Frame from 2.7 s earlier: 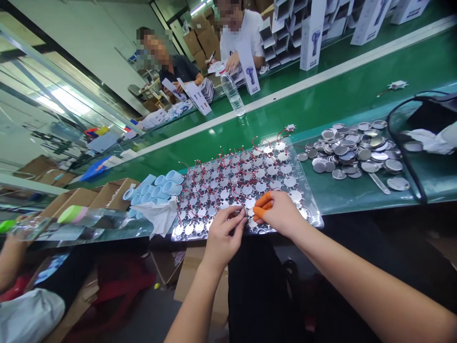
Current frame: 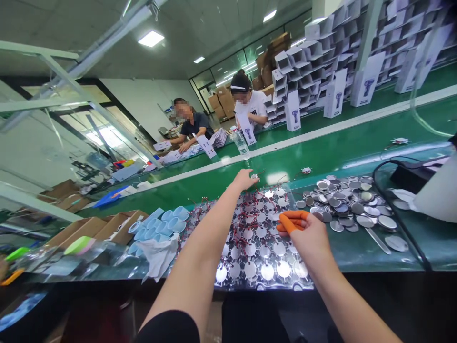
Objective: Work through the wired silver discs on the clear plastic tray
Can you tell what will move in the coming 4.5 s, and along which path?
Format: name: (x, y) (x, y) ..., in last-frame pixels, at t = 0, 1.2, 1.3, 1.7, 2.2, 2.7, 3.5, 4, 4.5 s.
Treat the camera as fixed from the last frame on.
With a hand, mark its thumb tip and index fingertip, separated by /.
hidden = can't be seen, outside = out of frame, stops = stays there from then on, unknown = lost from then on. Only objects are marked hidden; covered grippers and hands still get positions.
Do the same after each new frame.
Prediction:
wired silver disc: (253, 176) (261, 186) stops
wired silver disc: hidden hidden hidden hidden (253, 232) (225, 255) (243, 254) (245, 253) (247, 252)
small white scraper: (273, 216) (282, 214) (287, 214) (295, 208) (291, 209) (271, 224) (258, 248) (258, 252) (256, 253)
left hand: (262, 177)/(257, 168) (158, 275)/(157, 266) (161, 274)/(156, 263) (261, 246)/(269, 228) (255, 238)/(261, 228) (230, 257)/(232, 249) (250, 261)/(249, 244) (246, 259)/(252, 246) (242, 257)/(254, 247)
right hand: (280, 215)/(287, 214) (287, 213)/(295, 212) (292, 211)/(299, 209) (301, 207)/(309, 207) (297, 208)/(305, 208) (275, 223)/(282, 221) (262, 248)/(266, 243) (264, 254)/(265, 250) (264, 255)/(262, 252)

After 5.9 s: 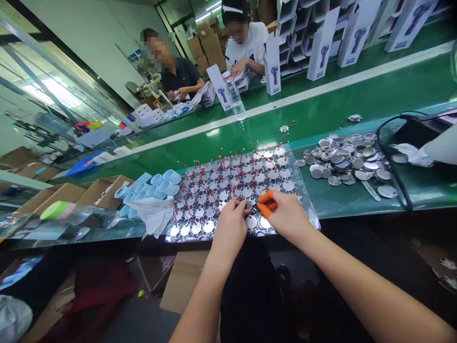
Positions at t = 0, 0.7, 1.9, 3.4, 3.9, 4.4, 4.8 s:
wired silver disc: (246, 207) (249, 203) (368, 131) (281, 135) (262, 129) stops
wired silver disc: hidden hidden hidden hidden (291, 148) (238, 223) (248, 209)
small white scraper: (254, 206) (255, 200) hidden (308, 154) (312, 153) (272, 183) (254, 207)
left hand: (242, 210)/(250, 203) (244, 209)/(249, 198) (348, 148)/(360, 127) (279, 143)/(280, 139) (287, 157)/(290, 152) (238, 229)/(240, 211) (243, 216)/(253, 202)
right hand: (262, 208)/(260, 205) (259, 200)/(262, 197) (280, 190)/(282, 182) (317, 152)/(319, 157) (324, 149)/(323, 156) (277, 179)/(282, 180) (260, 206)/(261, 202)

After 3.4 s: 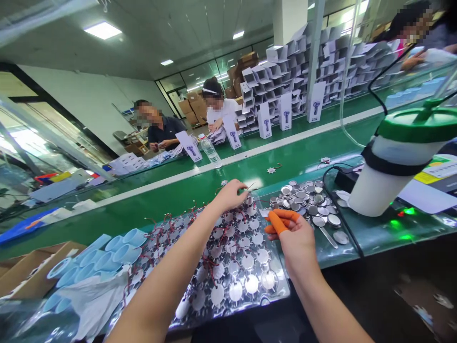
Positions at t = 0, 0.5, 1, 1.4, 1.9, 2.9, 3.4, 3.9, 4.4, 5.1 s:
wired silver disc: hidden (252, 206) (186, 317) (199, 295) (204, 283) (203, 282) (276, 205) (215, 257) (198, 275) (223, 197)
small white scraper: (264, 212) (266, 212) (235, 245) (221, 275) (222, 274) (220, 272) (233, 253) (245, 234) (243, 234) (250, 227)
left hand: (247, 195)/(248, 190) (252, 211)/(255, 205) (200, 313)/(203, 284) (207, 291)/(218, 269) (208, 280)/(217, 269) (207, 271)/(213, 269) (281, 202)/(274, 206) (226, 252)/(229, 236) (214, 272)/(216, 255) (253, 209)/(260, 197)
right hand: (269, 212)/(275, 213) (273, 210)/(278, 213) (238, 241)/(246, 239) (227, 273)/(228, 267) (229, 274)/(230, 269) (226, 268)/(229, 263) (242, 253)/(239, 248) (248, 235)/(252, 233) (245, 233)/(253, 229) (253, 224)/(260, 224)

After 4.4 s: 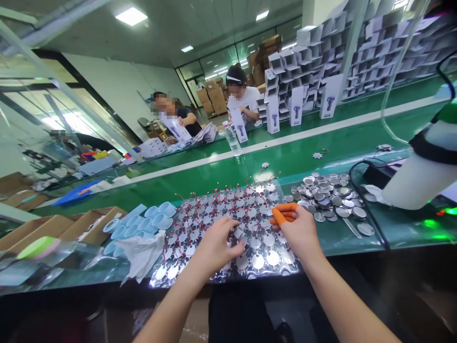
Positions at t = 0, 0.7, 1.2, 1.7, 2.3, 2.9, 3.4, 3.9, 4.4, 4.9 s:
wired silver disc: (238, 233) (258, 173) stops
wired silver disc: hidden (279, 185) (259, 187) (237, 263) (241, 261) (242, 257) (244, 260) (243, 259) (242, 255) (306, 192)
small white scraper: (268, 212) (276, 206) (278, 204) (255, 238) (248, 253) (250, 249) (251, 255) (250, 254) (247, 250) hidden
left hand: (241, 240)/(243, 226) (274, 193)/(281, 183) (258, 192)/(254, 186) (235, 271)/(240, 248) (240, 264)/(243, 252) (242, 263)/(244, 251) (243, 264)/(247, 252) (240, 266)/(248, 251) (238, 258)/(242, 248) (302, 200)/(311, 186)
right hand: (271, 210)/(278, 209) (280, 203)/(285, 205) (284, 202)/(290, 203) (257, 235)/(261, 232) (252, 249)/(253, 244) (256, 248)/(256, 242) (257, 252)/(256, 247) (255, 253)/(256, 247) (253, 248)/(255, 242) (272, 234)/(269, 228)

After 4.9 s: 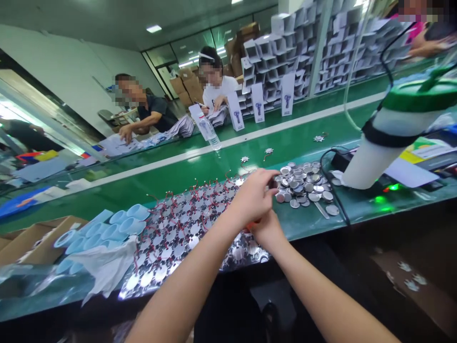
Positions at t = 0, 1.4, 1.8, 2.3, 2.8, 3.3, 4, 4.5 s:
wired silver disc: (273, 182) (231, 166) (226, 162) stops
wired silver disc: hidden hidden (243, 197) (213, 250) (214, 249) (215, 245) stops
small white scraper: hidden (254, 201) (256, 199) (236, 226) (225, 243) stops
left hand: (276, 191)/(283, 177) (236, 175)/(237, 167) (242, 207)/(249, 199) (208, 263)/(209, 242) (217, 256)/(223, 242) (218, 255)/(222, 240) (215, 252)/(218, 241) (212, 248)/(217, 239)
right hand: (250, 227)/(246, 221) (257, 197)/(264, 198) (259, 196)/(266, 197) (238, 224)/(242, 220) (231, 242)/(232, 237) (230, 243)/(226, 240) (226, 239)/(228, 234) (232, 241)/(231, 237)

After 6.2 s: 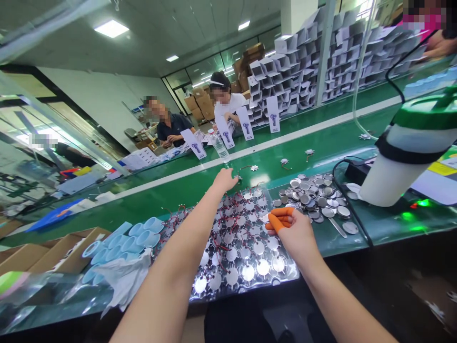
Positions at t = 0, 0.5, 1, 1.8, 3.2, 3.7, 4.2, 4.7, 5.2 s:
wired silver disc: (238, 178) (259, 176) stops
wired silver disc: hidden (245, 188) (227, 252) (230, 252) (285, 199) (232, 253) (233, 178) stops
wired silver disc: hidden hidden hidden hidden hidden hidden hidden (250, 204) (230, 246)
small white scraper: (264, 217) (264, 219) (252, 234) (237, 247) hidden (252, 228) (257, 221) (260, 219) (255, 224)
left hand: (239, 177)/(237, 171) (248, 188)/(250, 188) (222, 260)/(224, 250) (227, 255)/(234, 246) (288, 204)/(293, 192) (233, 262)/(236, 243) (236, 181)/(231, 176) (253, 214)/(257, 201) (230, 254)/(228, 241)
right hand: (268, 214)/(274, 214) (267, 216)/(273, 216) (255, 232)/(259, 229) (243, 247)/(242, 243) (255, 239)/(254, 236) (256, 226)/(259, 223) (260, 220)/(266, 218) (263, 219)/(268, 217) (259, 223)/(264, 221)

